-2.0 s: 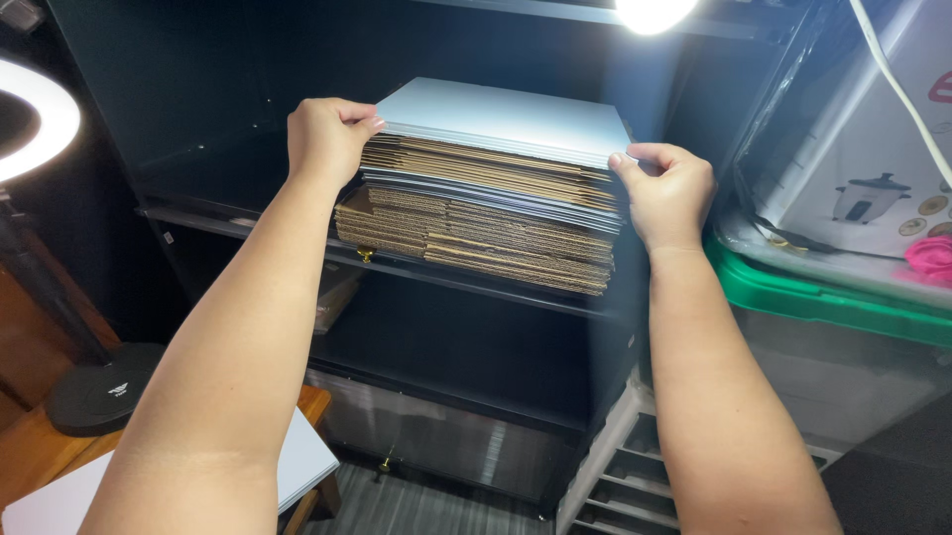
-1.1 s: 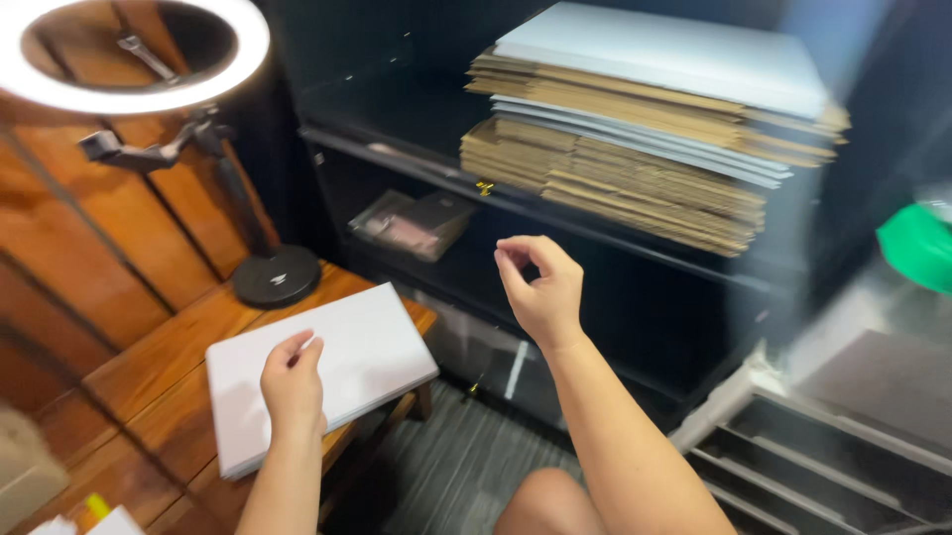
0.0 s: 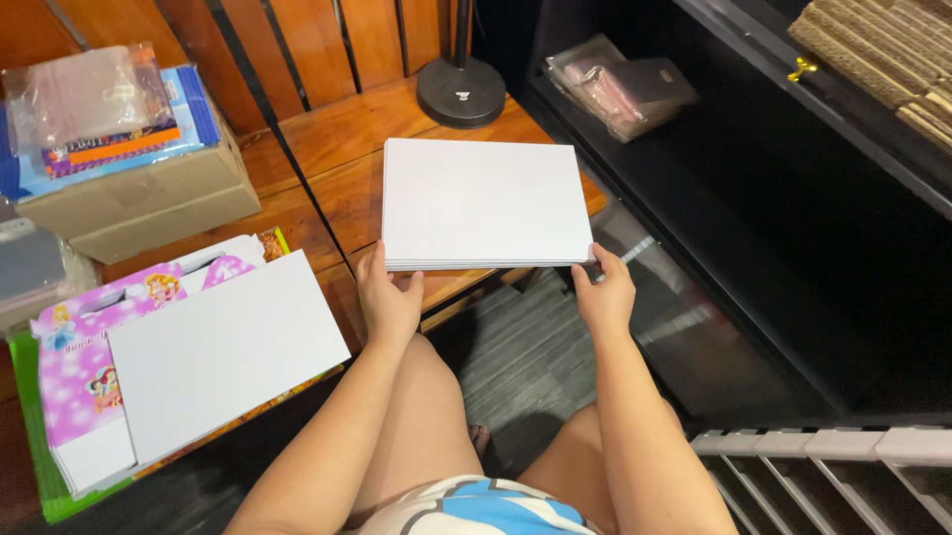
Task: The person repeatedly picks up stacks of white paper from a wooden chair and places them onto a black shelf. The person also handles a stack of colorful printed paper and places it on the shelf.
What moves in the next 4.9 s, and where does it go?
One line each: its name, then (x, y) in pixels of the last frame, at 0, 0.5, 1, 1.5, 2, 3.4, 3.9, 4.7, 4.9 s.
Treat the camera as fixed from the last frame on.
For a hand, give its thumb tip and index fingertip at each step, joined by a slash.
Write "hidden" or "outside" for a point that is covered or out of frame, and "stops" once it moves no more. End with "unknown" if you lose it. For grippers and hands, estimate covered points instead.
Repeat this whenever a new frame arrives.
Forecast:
white paper sheets: (483, 202) (478, 200) (481, 204) (501, 231) (507, 228) outside outside outside outside
left hand: (418, 276)/(377, 246) (413, 277)/(379, 250) (410, 278)/(381, 256) (430, 305)/(393, 283) (434, 287)/(389, 257) outside outside outside outside
right hand: (576, 268)/(595, 247) (579, 269)/(596, 248) (585, 265)/(598, 254) (609, 280)/(620, 265) (599, 286)/(625, 257) outside outside outside outside

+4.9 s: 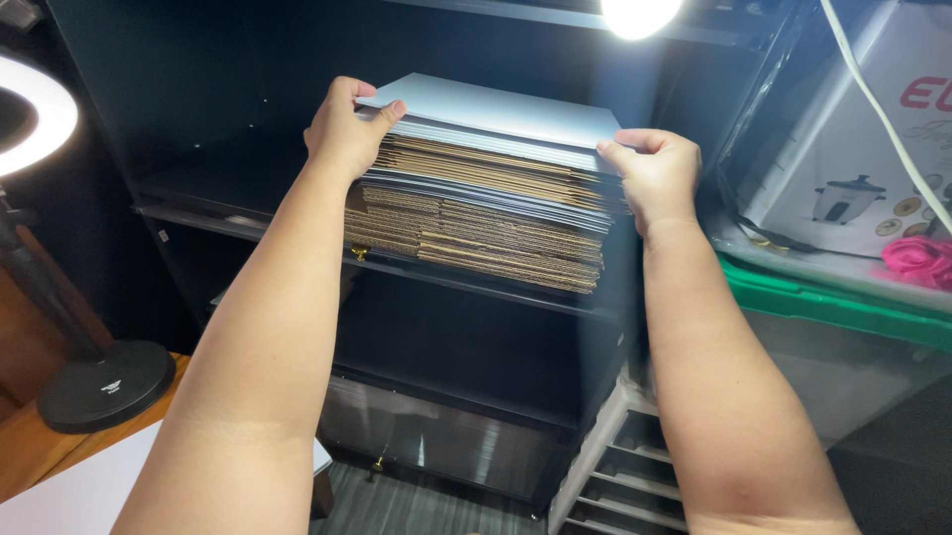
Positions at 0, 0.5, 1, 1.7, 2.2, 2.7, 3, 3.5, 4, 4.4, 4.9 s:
white paper sheets: (126, 487) (126, 487) (126, 487) (126, 487) (126, 487) (126, 487) (126, 487) (95, 527) (99, 527) outside outside
left hand: (402, 101)/(373, 96) (393, 112)/(373, 107) (373, 117)/(371, 106) (346, 112)/(326, 89) (247, 328)/(237, 322) outside outside outside outside outside outside
right hand: (598, 143)/(615, 137) (596, 155)/(613, 149) (602, 158)/(616, 152) (611, 152)/(629, 139) (480, 246)/(476, 238) (326, 437)/(330, 415) (313, 483)/(320, 441) (312, 482)/(318, 450) (320, 475)/(321, 454) (339, 469)/(348, 441) (335, 505)/(346, 451)

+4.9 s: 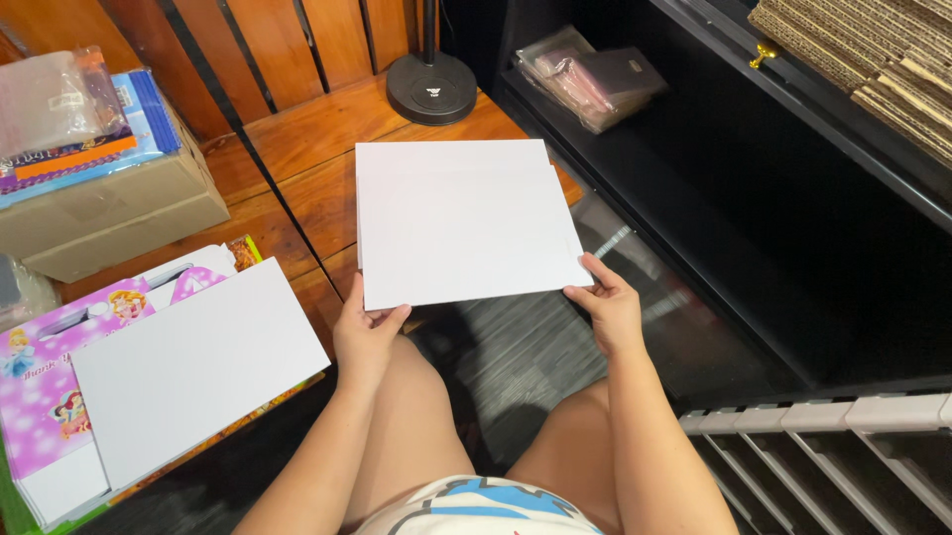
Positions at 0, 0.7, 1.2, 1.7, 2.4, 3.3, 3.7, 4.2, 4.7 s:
white paper sheets: (469, 233) (472, 227) (507, 186) outside outside outside outside outside outside
left hand: (407, 308)/(355, 277) (400, 297)/(345, 267) (396, 273)/(333, 236) (491, 127)/(414, 43) outside outside outside outside outside
right hand: (562, 292)/(588, 256) (566, 286)/(591, 251) (633, 256)/(664, 208) (891, 189)/outside outside outside outside outside outside

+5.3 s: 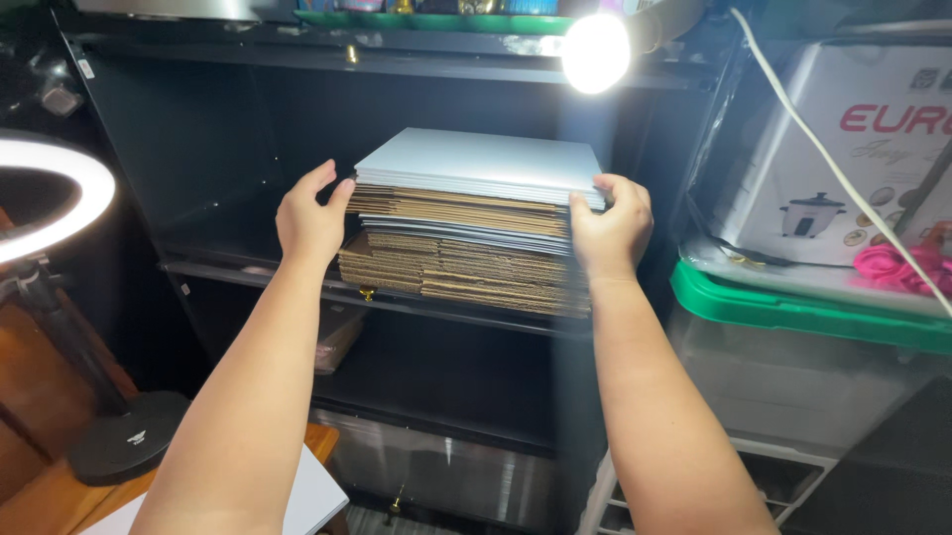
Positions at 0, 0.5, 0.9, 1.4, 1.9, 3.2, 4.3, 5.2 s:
white paper sheets: (300, 498) (300, 498) (300, 498) (300, 498) outside outside outside (73, 444)
left hand: (350, 181)/(332, 165) (317, 342)/(307, 328) outside outside outside outside outside outside
right hand: (575, 199)/(596, 182) (507, 210)/(520, 196) (359, 374)/(361, 364) (323, 518)/(329, 469) (333, 522)/(341, 485) (341, 509)/(346, 489) (344, 521)/(355, 478) (363, 375)/(375, 324)

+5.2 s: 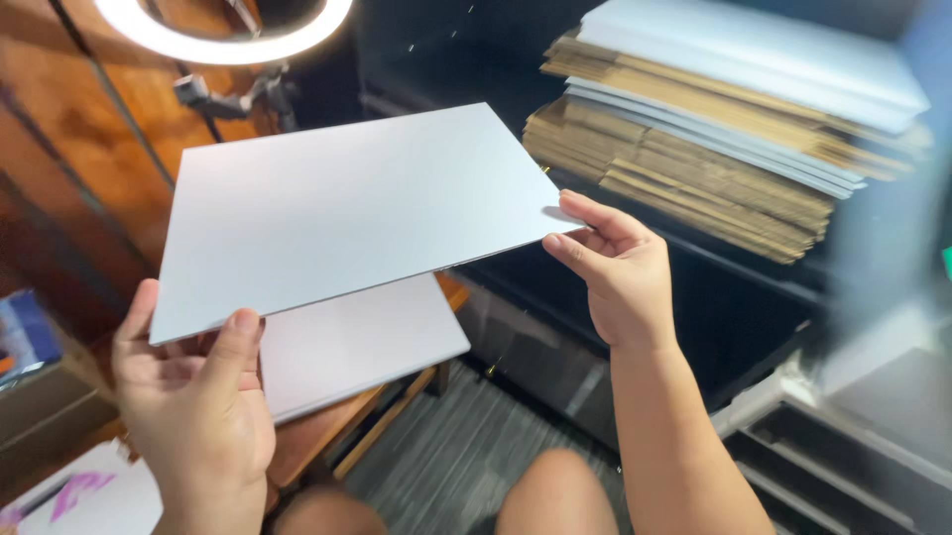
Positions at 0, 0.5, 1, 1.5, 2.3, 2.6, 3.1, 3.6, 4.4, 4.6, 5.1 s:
white paper sheets: (357, 215) (540, 22) outside (788, 6) (778, 27) (766, 31) (766, 32) (776, 67) (776, 67) hidden hidden
left hand: (240, 322)/(151, 292) (380, 110)/(292, 59) (578, 34)/outside (635, 22)/outside (632, 29)/(590, 13) (625, 30)/(587, 15) (621, 32)/(595, 21) (530, 55)/(500, 45) (316, 374)/(282, 357) (321, 418)/(282, 401) (318, 424)/(256, 414)
right hand: (549, 243)/(566, 199) (770, 119)/(799, 79) (894, 93)/(949, 80) (898, 93)/(951, 82) (876, 97)/(919, 94) (861, 103)/(905, 97) (864, 107)/(901, 104) (903, 100)/outside (510, 314)/(514, 306) (465, 364)/(476, 337) (460, 370)/(475, 341)

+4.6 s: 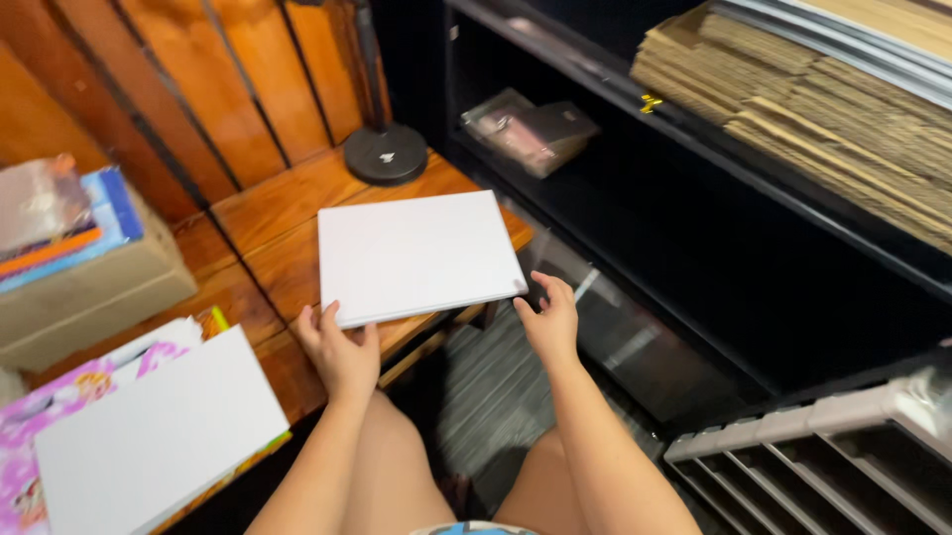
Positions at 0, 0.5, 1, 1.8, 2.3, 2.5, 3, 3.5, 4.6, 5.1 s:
white paper sheets: (416, 256) (416, 256) (412, 254) (415, 254) (414, 255) (417, 255) (421, 259) (418, 260) (416, 207) (483, 67)
left hand: (370, 327)/(336, 304) (367, 332)/(311, 311) (360, 330)/(317, 314) (358, 326)/(322, 311) (348, 321)/(320, 312) (340, 320)/(322, 315) (343, 325)/(314, 310) (360, 321)/(316, 306) (329, 279)/(258, 255) (316, 171)/(201, 119)
right hand: (517, 300)/(534, 275) (511, 306)/(531, 279) (503, 301)/(521, 279) (508, 299)/(522, 282) (523, 284)/(532, 272) (522, 285)/(535, 272) (521, 292)/(536, 276) (518, 296)/(535, 278) (568, 253)/(591, 231) (841, 182)/(882, 142)

